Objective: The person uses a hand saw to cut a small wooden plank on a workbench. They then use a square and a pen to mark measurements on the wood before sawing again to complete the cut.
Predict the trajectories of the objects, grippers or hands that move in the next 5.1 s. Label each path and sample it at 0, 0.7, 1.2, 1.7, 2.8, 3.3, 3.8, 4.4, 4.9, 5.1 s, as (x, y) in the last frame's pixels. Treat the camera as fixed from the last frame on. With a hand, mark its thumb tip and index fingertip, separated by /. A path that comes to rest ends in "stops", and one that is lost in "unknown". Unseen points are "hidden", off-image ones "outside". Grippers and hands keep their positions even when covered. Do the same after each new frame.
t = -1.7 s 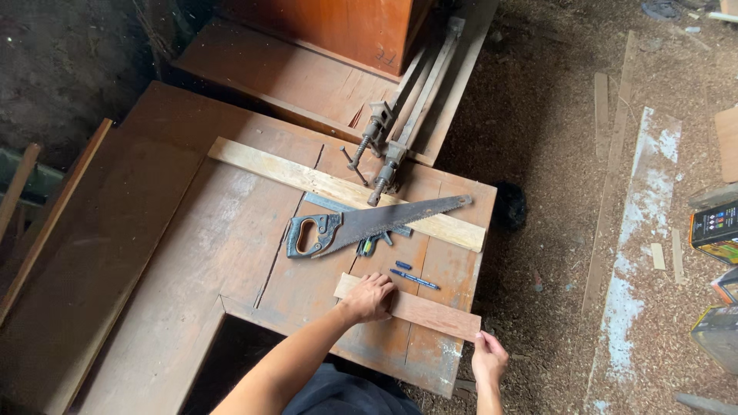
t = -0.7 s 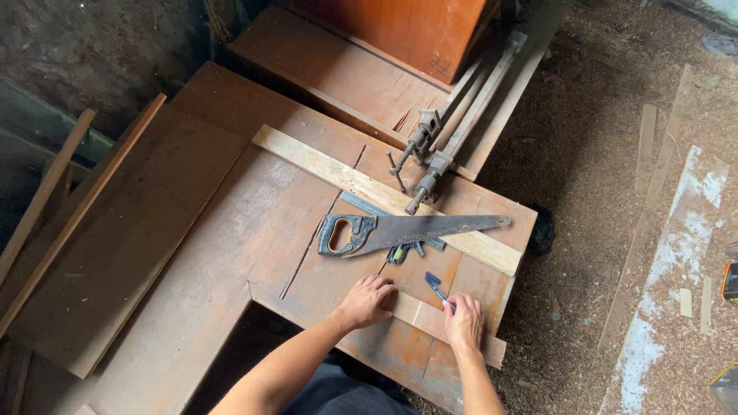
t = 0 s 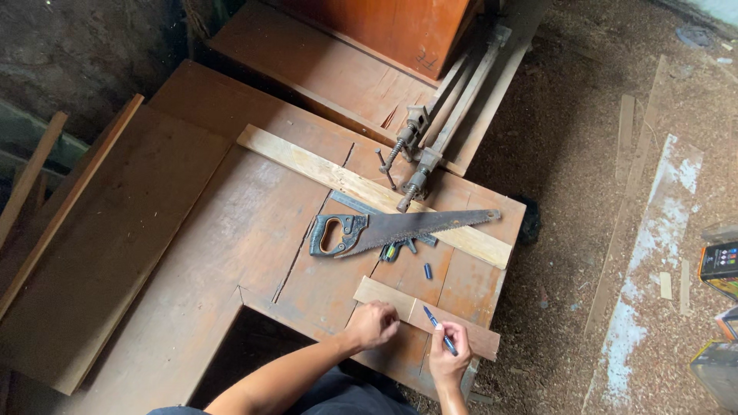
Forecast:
blue pen: (441, 330) (422, 326) (409, 333) (412, 334) (406, 325) (400, 323) (401, 328) (403, 339) (437, 334) (435, 323)
left hand: (396, 325)/(392, 321) (399, 322)/(399, 315) (396, 322)/(399, 311) (405, 330)/(415, 294) (406, 317)/(416, 296) (407, 309)/(415, 298) (406, 313)/(414, 297) (403, 325)/(413, 296) (404, 327)/(414, 291) (393, 318)/(399, 279)
right hand: (440, 326)/(444, 323) (418, 326)/(424, 311) (404, 330)/(410, 315) (409, 332)/(412, 316) (402, 322)/(410, 307) (397, 315)/(407, 307) (398, 323)/(407, 311) (402, 331)/(407, 320) (438, 327)/(435, 316) (426, 328)/(427, 318)

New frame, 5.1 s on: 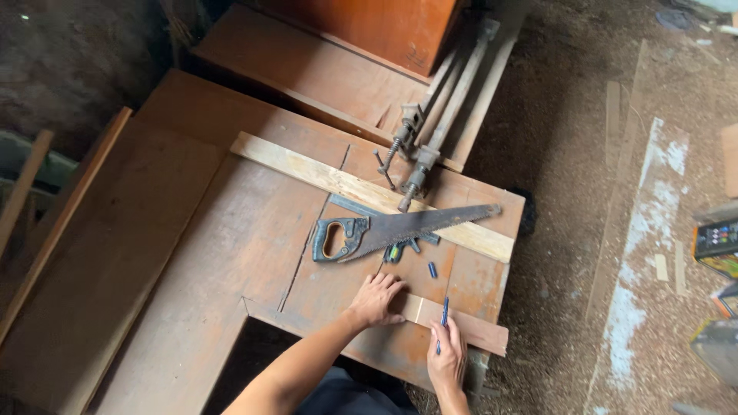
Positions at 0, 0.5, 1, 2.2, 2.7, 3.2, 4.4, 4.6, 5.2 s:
short reddish wooden plank: (464, 327) (467, 316) (489, 310) (496, 310) stops
medium tan wooden plank: (412, 308) (415, 305) (426, 308) stops
blue pen: (443, 323) (450, 308) (471, 289) (440, 243) (454, 254) (514, 273) (468, 320) (455, 313) (449, 314)
hand saw: (393, 229) (393, 229) (393, 229) (367, 225) (370, 229) (373, 226) (383, 232) stops
metal combination square: (402, 244) (402, 244) (402, 244) (402, 241) (416, 252) (464, 269) (429, 319) (434, 323) (392, 304)
left hand: (401, 320)/(405, 281) (379, 313)/(382, 280) (373, 305)/(375, 273) (310, 270)/(304, 259) (311, 274)/(306, 248) (322, 273)/(310, 251) (418, 326)/(426, 310) (419, 332)/(431, 315) (381, 315)/(384, 301)
right hand: (434, 328)/(435, 319) (443, 320)/(444, 307) (467, 304)/(464, 289) (421, 259)/(427, 247) (438, 269)/(439, 267) (491, 287)/(493, 286) (453, 328)/(452, 324) (443, 321)/(440, 314) (426, 320)/(436, 305)

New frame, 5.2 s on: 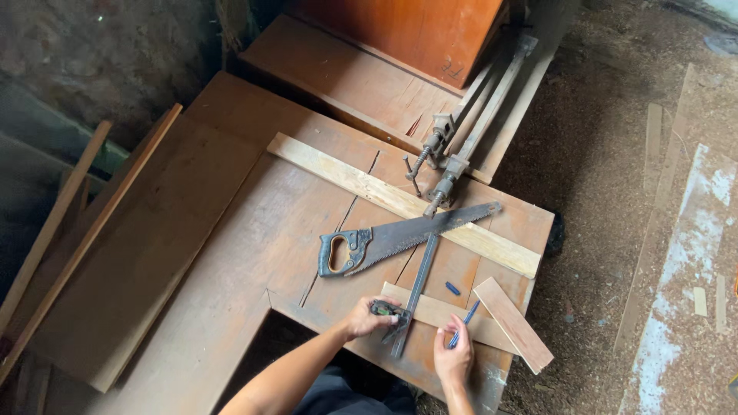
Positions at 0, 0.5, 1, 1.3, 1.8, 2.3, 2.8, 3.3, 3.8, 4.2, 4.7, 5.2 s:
blue pen: (465, 323) (473, 310) (471, 320) (478, 316) (478, 316) (480, 314) (492, 321) (486, 332) (468, 328) (466, 327) stops
metal combination square: (406, 309) (410, 311) (425, 318) (428, 317) (435, 330) stops
left hand: (395, 320)/(399, 306) (392, 327)/(390, 306) (417, 334)/(418, 313) (432, 329)/(435, 297) (439, 346)/(437, 307) (437, 345)/(439, 307) (437, 341)/(439, 304) stops
right hand: (441, 328)/(451, 313) (446, 335)/(466, 314) (450, 346)/(468, 319) (455, 343)/(471, 318) (457, 342)/(470, 319) (458, 343)/(471, 319) (466, 342)/(481, 318) (483, 329)/(484, 313) (464, 324)/(462, 315) (463, 325)/(462, 315) (459, 326)/(458, 316) (457, 325)/(456, 315)

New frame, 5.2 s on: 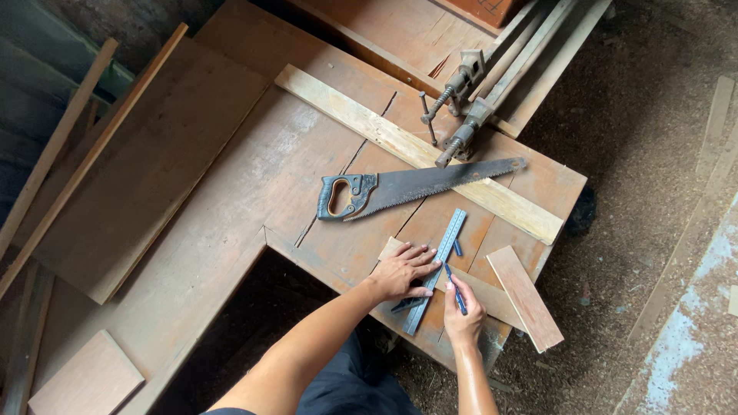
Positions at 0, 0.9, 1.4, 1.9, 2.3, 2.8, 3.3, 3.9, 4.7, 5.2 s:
blue pen: (455, 288) (451, 286) (454, 294) (455, 298) (459, 298) (458, 299) (445, 324) (446, 314) (448, 304) (453, 311)
right hand: (451, 287)/(452, 277) (445, 283)/(449, 274) (447, 290)/(451, 281) (450, 294)/(453, 284) (455, 296)/(460, 286) (451, 294)/(456, 284) (443, 315)/(445, 311) (444, 304)/(445, 300) (445, 299)/(450, 293) (450, 307)/(454, 302)

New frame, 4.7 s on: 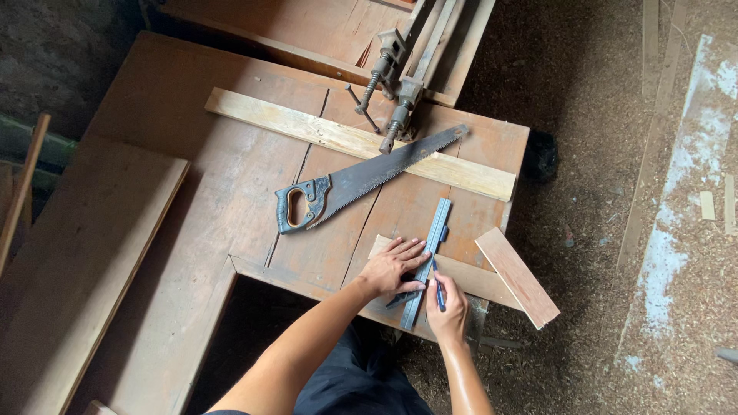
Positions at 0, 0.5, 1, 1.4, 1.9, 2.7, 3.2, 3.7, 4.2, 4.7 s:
blue pen: (438, 286) (445, 291) (441, 312) (441, 281) (443, 296) (451, 286) (446, 282) (445, 279) (443, 295) (444, 293)
right hand: (434, 282)/(438, 275) (440, 288)/(444, 282) (437, 304)/(438, 301) (435, 280)/(438, 272) (438, 291)/(441, 285) (445, 284)/(450, 275) (441, 279)/(446, 269) (439, 277)/(442, 267) (437, 291)/(439, 284) (437, 291)/(439, 283)

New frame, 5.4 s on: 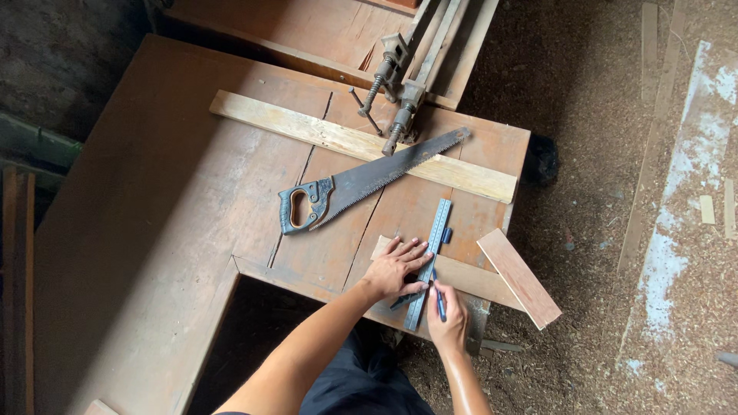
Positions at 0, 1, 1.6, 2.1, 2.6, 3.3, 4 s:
short reddish wooden plank: (519, 279) (519, 279) (519, 279) (519, 279) (478, 275) (466, 261) (468, 256)
blue pen: (439, 296) (446, 295) (404, 285) (391, 246) (395, 228) (417, 229) (417, 222)
metal combination square: (423, 277) (382, 262) (323, 249) (307, 248) stops
left hand: (427, 289)/(430, 252) (380, 270)/(384, 241) (329, 252)/(334, 233) (382, 268)/(380, 253) (393, 246)/(391, 226) (418, 223)/(408, 224) (421, 225)/(408, 226)
right hand: (433, 294)/(436, 290) (440, 293)/(446, 275) (398, 285)/(397, 265) (392, 261)/(400, 236) (448, 266)/(477, 246) (422, 243)/(422, 221) (422, 240)/(421, 226)

